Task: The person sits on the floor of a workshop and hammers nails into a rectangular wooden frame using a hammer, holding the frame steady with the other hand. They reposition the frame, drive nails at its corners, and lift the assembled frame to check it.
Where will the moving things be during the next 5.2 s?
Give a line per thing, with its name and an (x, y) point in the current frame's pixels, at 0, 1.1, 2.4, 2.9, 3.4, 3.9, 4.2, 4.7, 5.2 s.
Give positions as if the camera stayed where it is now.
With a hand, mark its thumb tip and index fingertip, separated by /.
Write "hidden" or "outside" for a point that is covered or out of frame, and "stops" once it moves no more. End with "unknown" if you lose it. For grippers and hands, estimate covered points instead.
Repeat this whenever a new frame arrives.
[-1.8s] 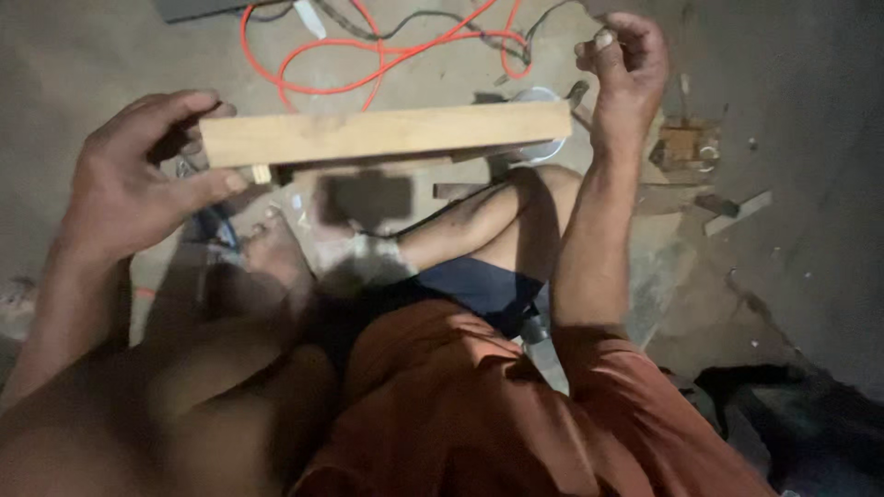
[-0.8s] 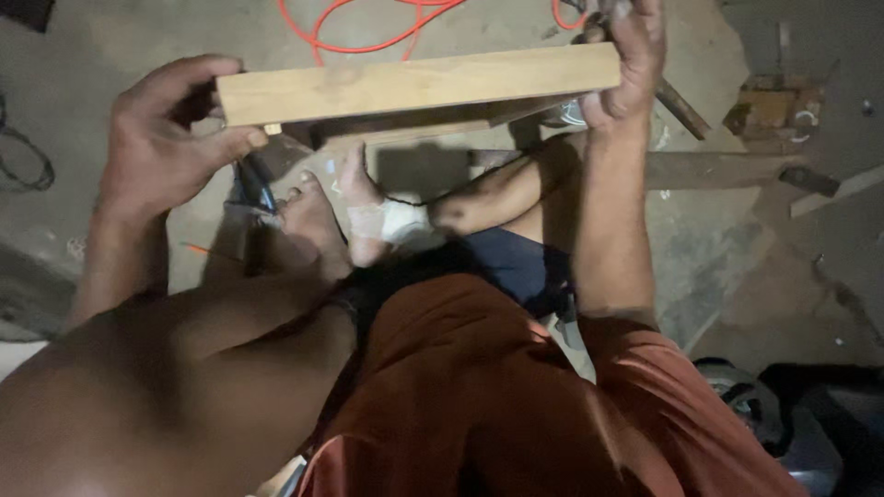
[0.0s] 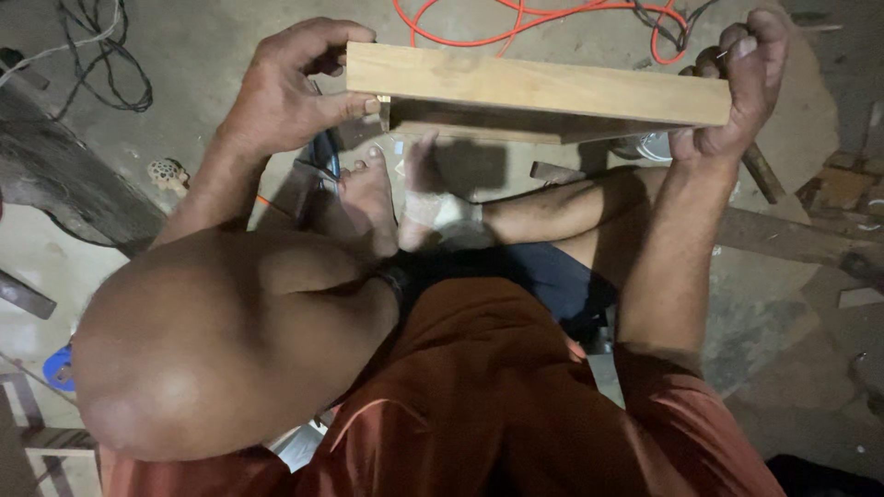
rectangular wooden frame: (532, 97) (549, 100) (582, 99) stops
wooden-handled hammer: (307, 197) (307, 197) hidden hidden hidden hidden (292, 206) (284, 192) (289, 192)
small metal nail: (722, 54) hidden (480, 70) (414, 36) (416, 32) (390, 45) (416, 23) (413, 33) (403, 51)
left hand: (373, 109)/(362, 42) (387, 126)/(384, 45) (339, 171)/(323, 124) (336, 197)/(305, 167) (336, 202)/(308, 174) (334, 204)/(309, 177) (333, 206)/(310, 178) (405, 193)/(394, 166) (403, 190)/(392, 165)
right hand: (742, 51)/(753, 33) (776, 54)/(781, 29) (499, 68)/(504, 54) (430, 35)/(432, 26) (429, 28)/(426, 13) (411, 45)/(387, 36) (429, 19)/(419, 16) (429, 26)/(425, 19) (414, 43)/(416, 36)

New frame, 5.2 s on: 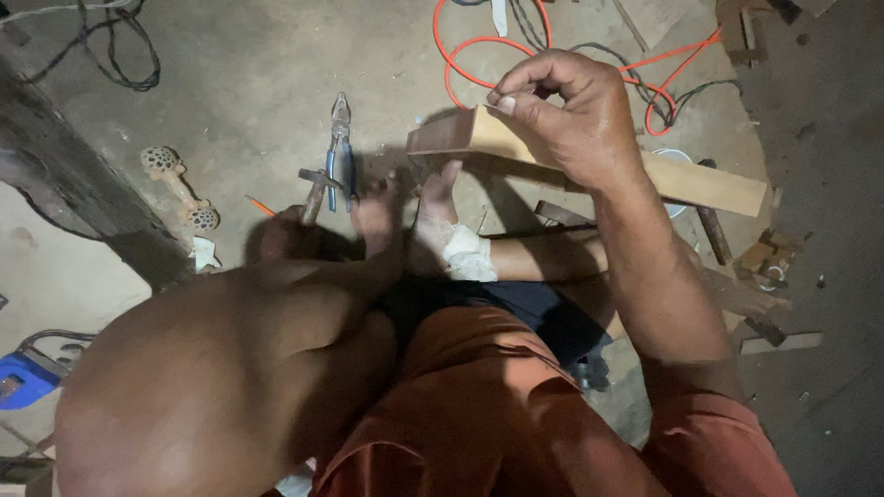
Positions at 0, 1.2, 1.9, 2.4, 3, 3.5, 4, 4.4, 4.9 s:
wooden-handled hammer: (312, 207) (312, 205) (292, 181) (309, 112) (411, 119) (377, 70) (369, 67) (416, 107) (383, 68)
left hand: (414, 217)/(404, 190) (413, 210)/(407, 186) (310, 209)/(305, 182) (296, 175)/(287, 120) (369, 178)/(368, 103) (351, 145)/(345, 56) (340, 146)/(327, 57) (368, 170)/(376, 72) (351, 148)/(349, 59)
right hand: (505, 101)/(507, 94) (505, 93)/(507, 87) (489, 105)/(494, 88) (493, 115)/(498, 37) (494, 119)/(502, 51) (492, 111)/(507, 30) (491, 116)/(501, 48) (489, 116)/(504, 52) (487, 115)/(501, 43)

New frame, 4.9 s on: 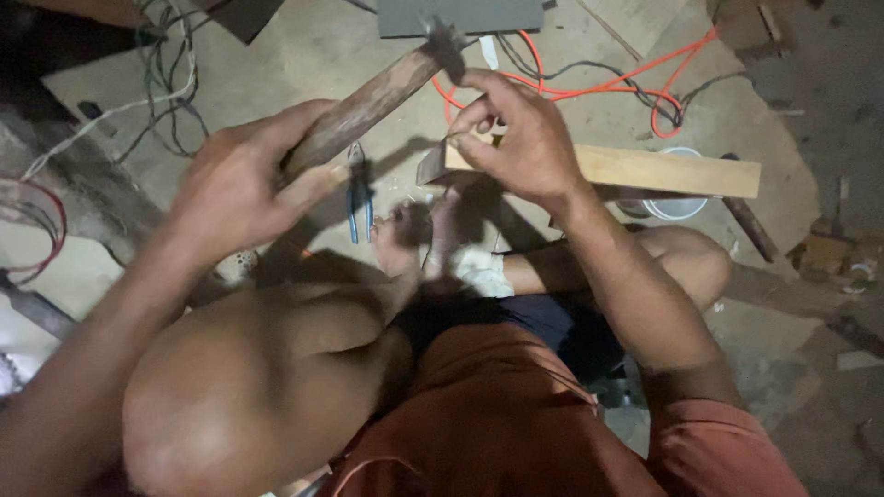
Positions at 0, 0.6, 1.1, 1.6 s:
rectangular wooden frame: (597, 168) (614, 158) (625, 158) (630, 158)
wooden-handled hammer: (356, 113) (459, 95) (473, 99) (473, 98)
left hand: (336, 181)/(329, 111) (461, 177)/(443, 119) (467, 177)/(450, 124) (466, 177)/(449, 126)
right hand: (458, 140)/(460, 79) (459, 173)/(460, 122) (477, 174)/(467, 123) (479, 172)/(471, 121)

